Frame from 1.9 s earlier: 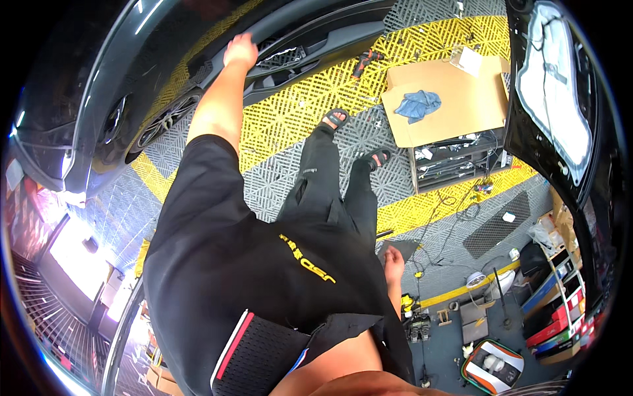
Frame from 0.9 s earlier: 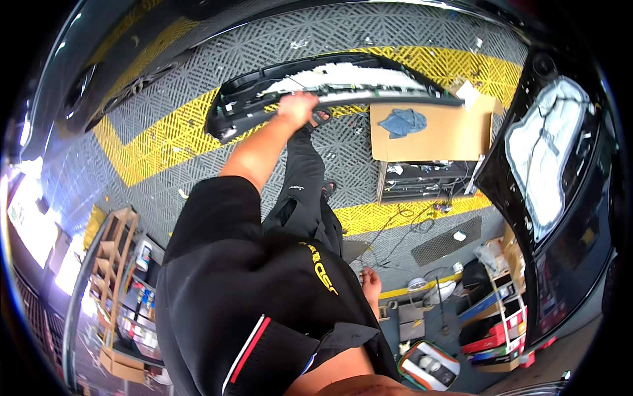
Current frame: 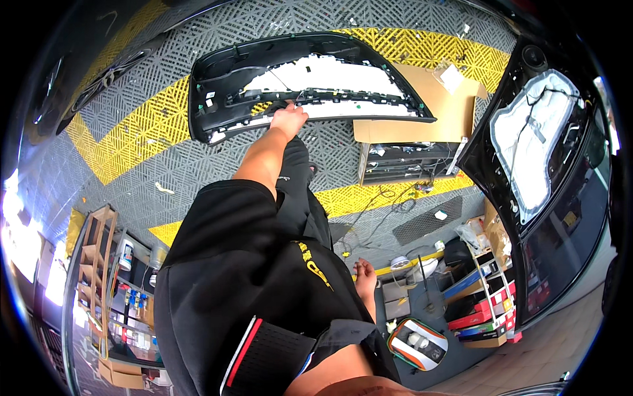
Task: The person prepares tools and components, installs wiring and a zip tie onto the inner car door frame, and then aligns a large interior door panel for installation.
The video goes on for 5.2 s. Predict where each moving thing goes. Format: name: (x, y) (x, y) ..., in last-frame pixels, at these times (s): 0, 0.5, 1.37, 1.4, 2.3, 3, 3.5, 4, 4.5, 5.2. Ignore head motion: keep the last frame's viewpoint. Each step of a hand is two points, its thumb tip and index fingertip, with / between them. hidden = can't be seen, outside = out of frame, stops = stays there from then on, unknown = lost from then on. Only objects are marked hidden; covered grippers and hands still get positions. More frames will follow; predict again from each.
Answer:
black interior door panel with white padding: (302, 89) (333, 119) (459, 210) (467, 206) (542, 89) (512, 57) (522, 63) (519, 68) (498, 75) (491, 71)
small white adhesive strip: hidden hidden hidden hidden hidden hidden hidden (514, 80) (507, 115) hidden
left hand: (297, 120)/(301, 118) (326, 158)/(332, 155) (445, 226)/(447, 228) (453, 223)/(454, 225) (548, 102)/(549, 102) (518, 42)/(521, 47) (517, 41)/(521, 45) (515, 36)/(518, 41) (515, 31)/(518, 38) (513, 28)/(515, 32)
right hand: (359, 263)/(359, 259) (367, 249)/(373, 243) (424, 258)/(430, 263) (428, 255)/(433, 262) (518, 136)/(524, 141) (472, 105)/(479, 109) (492, 104)/(491, 106) (515, 80)/(512, 80) (505, 117)/(504, 118) (459, 110)/(455, 116)

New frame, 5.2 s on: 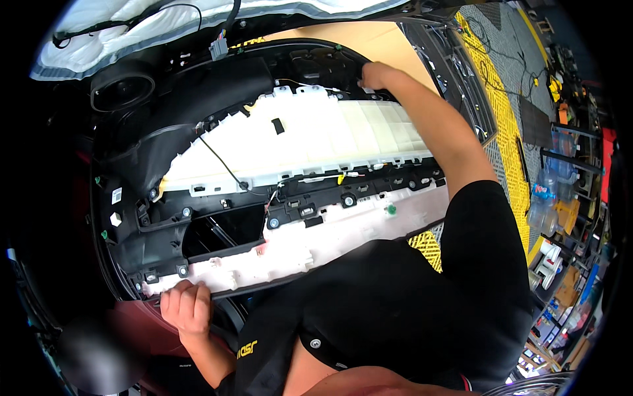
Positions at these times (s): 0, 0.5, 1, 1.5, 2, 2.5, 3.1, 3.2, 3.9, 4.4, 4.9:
small black module with white label: hidden hidden (383, 51) (369, 65) (363, 98) (359, 109) (359, 106) (359, 105) (355, 110) (358, 108) (365, 107)
right hand: (359, 84)/(369, 81) (361, 91)/(366, 83) (373, 48)/(375, 43) (365, 76)/(362, 71) (358, 94)/(347, 88) (355, 107)/(350, 100) (369, 115)/(357, 95) (368, 115)/(357, 95) (363, 120)/(353, 103) (370, 107)/(356, 81) (410, 86)/(413, 87)

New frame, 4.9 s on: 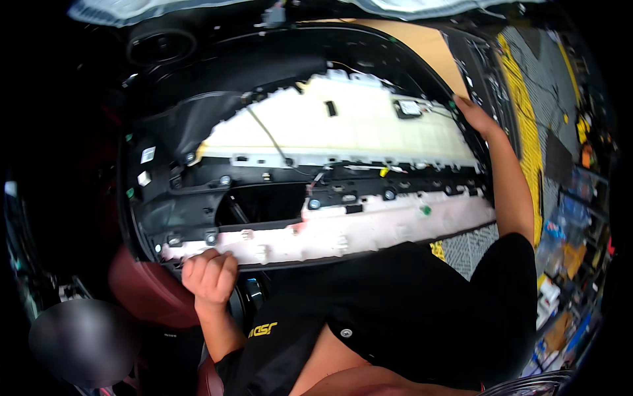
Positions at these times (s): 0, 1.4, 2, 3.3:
black interior door panel with white padding: (312, 153) (292, 163) (255, 170) (348, 165)
left hand: (227, 254)/(231, 259) (233, 257)/(234, 258) (238, 257)/(236, 259) (218, 255)/(195, 248)
right hand: (454, 96)/(455, 97) (297, 78)/(295, 70) (286, 91)/(295, 90) (543, 254)/(531, 221)

